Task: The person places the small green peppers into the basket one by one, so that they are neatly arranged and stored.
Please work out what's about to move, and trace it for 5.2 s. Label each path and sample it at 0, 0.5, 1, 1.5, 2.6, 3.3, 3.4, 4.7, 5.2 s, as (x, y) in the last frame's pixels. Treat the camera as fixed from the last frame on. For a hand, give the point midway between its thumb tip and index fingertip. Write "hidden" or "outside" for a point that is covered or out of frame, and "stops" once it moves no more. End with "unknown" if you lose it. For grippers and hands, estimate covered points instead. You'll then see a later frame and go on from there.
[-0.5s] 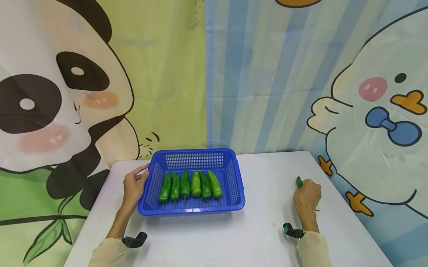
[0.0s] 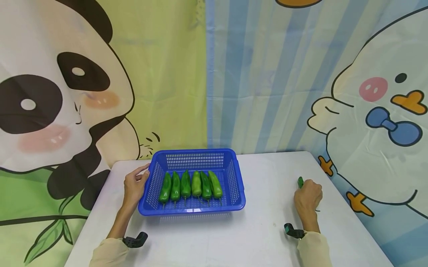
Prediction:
small green pepper: (305, 191) (297, 190) (287, 187) (274, 182) (258, 173) (242, 169) (240, 168) (224, 174) (223, 175)
right hand: (304, 191) (298, 185) (288, 184) (275, 179) (258, 169) (245, 164) (243, 164) (220, 169) (222, 172)

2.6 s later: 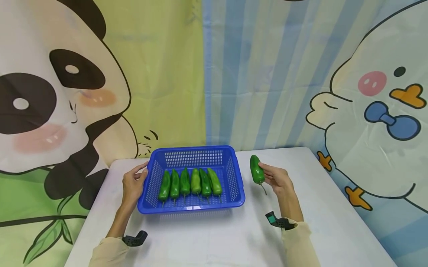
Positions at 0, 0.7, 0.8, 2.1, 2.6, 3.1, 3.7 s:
small green pepper: (257, 170) (242, 166) (239, 165) (223, 171) (222, 173) (222, 176) hidden
right hand: (257, 166) (244, 161) (242, 161) (219, 166) (222, 169) stops

